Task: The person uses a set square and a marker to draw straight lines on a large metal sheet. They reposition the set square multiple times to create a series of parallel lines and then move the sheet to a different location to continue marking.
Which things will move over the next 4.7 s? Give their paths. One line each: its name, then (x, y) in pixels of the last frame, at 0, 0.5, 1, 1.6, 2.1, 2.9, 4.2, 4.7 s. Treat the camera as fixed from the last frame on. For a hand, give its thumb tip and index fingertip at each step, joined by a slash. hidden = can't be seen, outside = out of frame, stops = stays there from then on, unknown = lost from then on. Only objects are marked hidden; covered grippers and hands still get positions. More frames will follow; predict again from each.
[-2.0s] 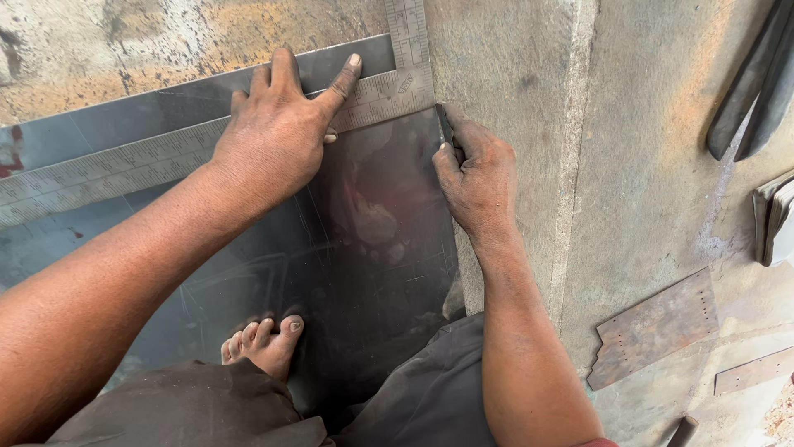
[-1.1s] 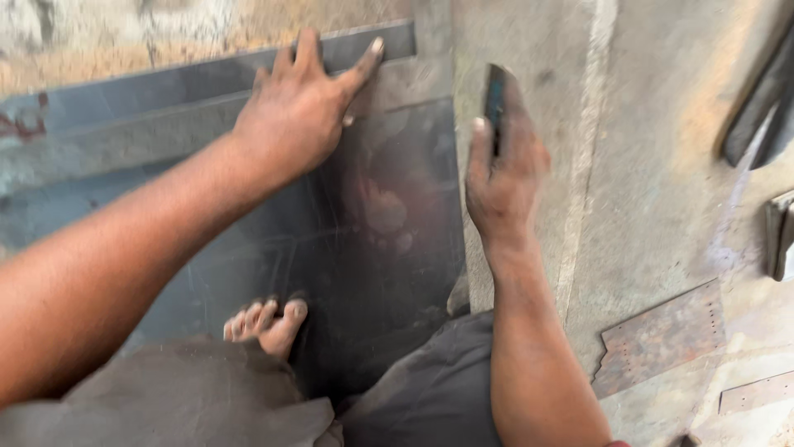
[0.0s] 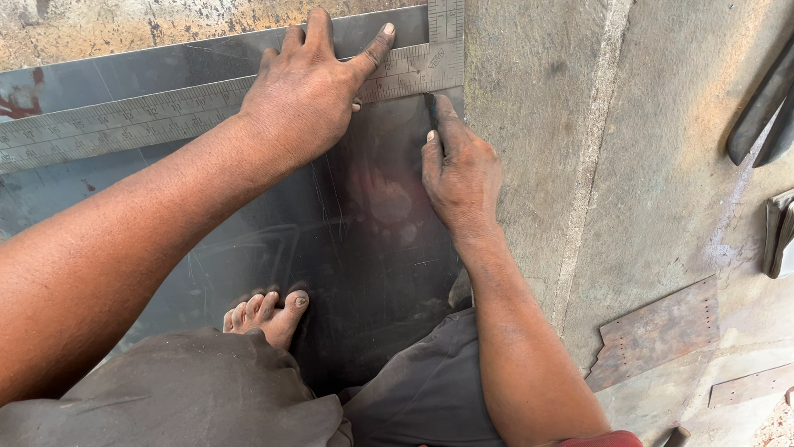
steel L-shaped set square: (215, 107) (204, 104) (216, 105) (218, 105) (219, 104) (220, 103) (198, 108) (199, 107)
flat dark blue-marked scribing tool: (433, 117) (425, 128) (455, 120) (458, 118) (452, 115) (448, 108) (360, 205) (360, 205)
left hand: (345, 90)/(383, 40) (348, 98)/(385, 37) (344, 90)/(386, 39) (343, 89)/(383, 39) (342, 85)/(383, 37) (346, 89)/(384, 38) (329, 101)/(360, 45) (330, 104)/(362, 46)
right hand: (433, 139)/(439, 99) (429, 157)/(438, 111) (454, 138)/(465, 106) (452, 131)/(465, 103) (450, 131)/(459, 102) (449, 132)/(459, 97) (363, 217)/(351, 189) (361, 218)/(350, 190)

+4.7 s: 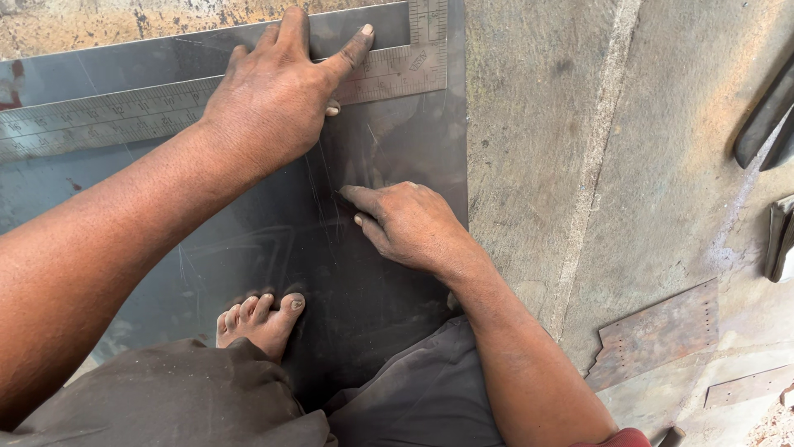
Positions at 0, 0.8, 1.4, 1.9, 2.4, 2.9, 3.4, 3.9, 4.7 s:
steel L-shaped set square: (189, 104) (203, 100) (215, 96) (216, 96) (215, 97) (214, 98) (215, 96) (209, 97) (191, 103)
flat dark blue-marked scribing tool: (357, 207) (358, 206) (354, 203) (355, 203) (365, 197) (390, 163) (401, 155) (399, 160) (390, 167)
left hand: (327, 101)/(361, 42) (335, 91)/(374, 37) (340, 84)/(382, 34) (341, 87)/(383, 35) (343, 92)/(380, 37) (348, 94)/(383, 36) (345, 96)/(382, 35) (345, 98)/(380, 35) (329, 101)/(361, 38)
right hand: (358, 221)/(347, 192) (360, 218)/(347, 189) (358, 216)/(345, 186) (358, 215)/(345, 185) (366, 210)/(355, 178) (392, 174)/(387, 137) (401, 173)/(398, 138) (399, 177)/(395, 142) (393, 184)/(390, 153)

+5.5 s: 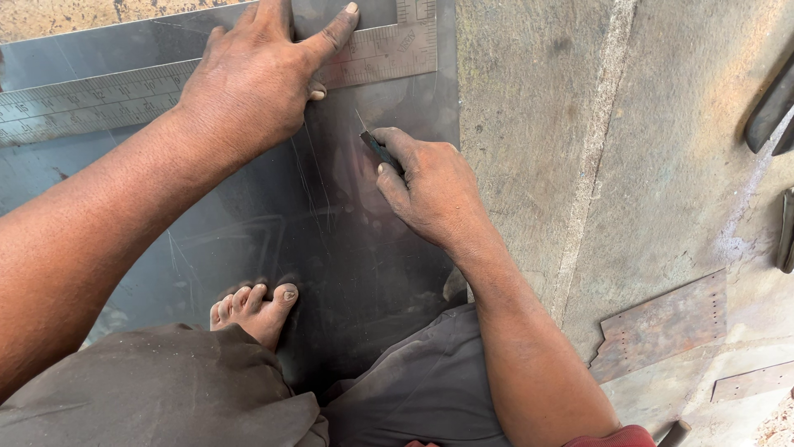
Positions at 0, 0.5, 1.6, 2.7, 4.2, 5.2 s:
steel L-shaped set square: (167, 87) (170, 88) (39, 151) (20, 145) outside outside
flat dark blue-marked scribing tool: (382, 153) (383, 154) (518, 92) (471, 98) (339, 83) (316, 81)
left hand: (316, 90)/(347, 18) (316, 88)/(345, 17) (251, 96)/(273, 1) (225, 99)/(223, 11) (178, 79)/(190, 5) (180, 76)/(190, 4)
right hand: (383, 170)/(378, 136) (383, 169)/(381, 133) (503, 108)/(546, 52) (465, 110)/(469, 91) (339, 108)/(342, 48) (324, 110)/(318, 49)

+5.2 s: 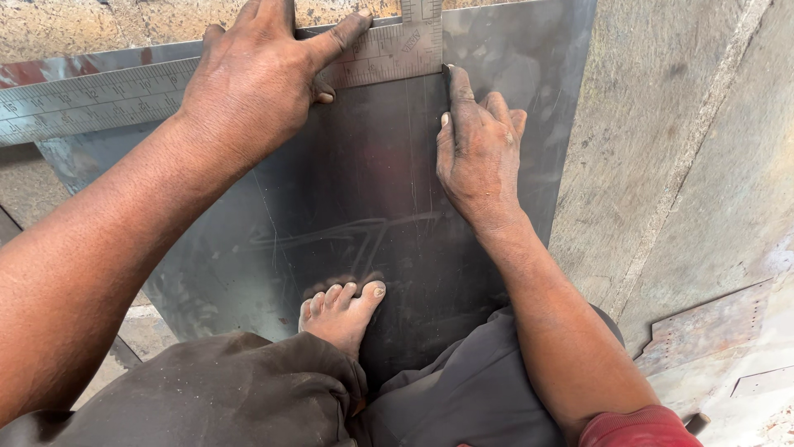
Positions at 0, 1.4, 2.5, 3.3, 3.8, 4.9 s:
steel L-shaped set square: (167, 91) (163, 90) (162, 90) (147, 90) (184, 87) (187, 86)
flat dark blue-marked scribing tool: (448, 94) (447, 94) (447, 83) (434, 146) (481, 91) (472, 90)
left hand: (331, 87)/(358, 19) (329, 90)/(359, 19) (327, 92)/(359, 22) (330, 84)/(364, 15) (350, 83)/(383, 20) (349, 87)/(382, 20)
right hand: (449, 122)/(459, 64) (448, 121)/(459, 65) (447, 122)/(465, 65) (440, 178)/(445, 125) (479, 116)/(493, 68) (472, 114)/(483, 63)

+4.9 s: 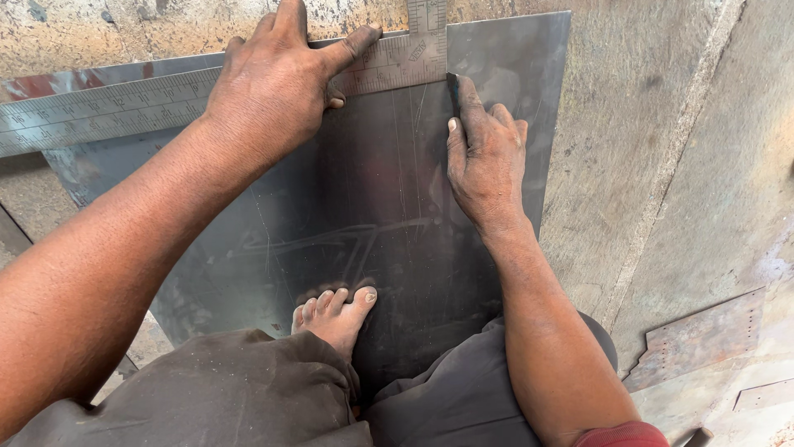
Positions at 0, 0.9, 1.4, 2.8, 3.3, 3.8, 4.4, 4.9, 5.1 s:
steel L-shaped set square: (184, 98) (186, 98) (185, 95) (166, 106) (194, 100) (204, 91) stops
flat dark blue-marked scribing tool: (454, 101) (485, 95) (450, 90) (437, 151) (505, 107) (491, 104) (469, 93) stops
left hand: (337, 99)/(367, 37) (337, 100)/(363, 36) (335, 98)/(364, 34) (328, 88)/(369, 35) (360, 94)/(387, 35) (359, 90)/(387, 26) (351, 87)/(384, 29) stops
right hand: (455, 124)/(464, 76) (483, 114)/(500, 69) (452, 129)/(466, 74) (443, 182)/(449, 134) (494, 126)/(517, 80) (484, 124)/(504, 78) (465, 118)/(479, 71) stops

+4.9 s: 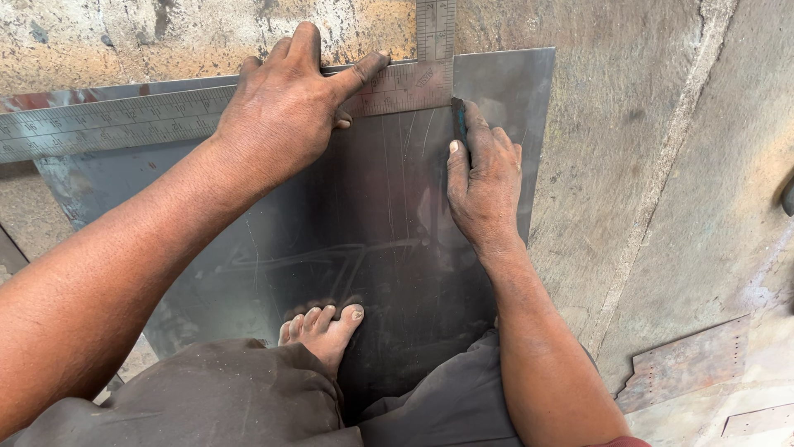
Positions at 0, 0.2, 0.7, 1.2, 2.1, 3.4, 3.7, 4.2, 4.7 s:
steel L-shaped set square: (198, 114) (199, 115) (198, 115) (193, 117) (188, 122) (175, 119) (180, 114) (174, 122) (177, 122)
flat dark blue-marked scribing tool: (459, 124) (459, 123) (458, 123) (459, 123) (459, 125) (434, 171) (466, 109) (474, 187) (474, 148)
left hand: (343, 110)/(375, 60) (343, 112)/(375, 61) (343, 113)/(376, 61) (342, 112)/(376, 60) (341, 113)/(377, 61) (344, 111)/(379, 59) (344, 117)/(378, 60) (318, 102)/(358, 52) (324, 120)/(351, 63)
right hand: (456, 146)/(470, 104) (456, 145)/(470, 104) (456, 147)/(469, 104) (457, 145)/(469, 101) (457, 145)/(472, 101) (442, 186)/(451, 135) (465, 131)/(475, 87) (471, 193)/(484, 150) (473, 168)/(483, 125)

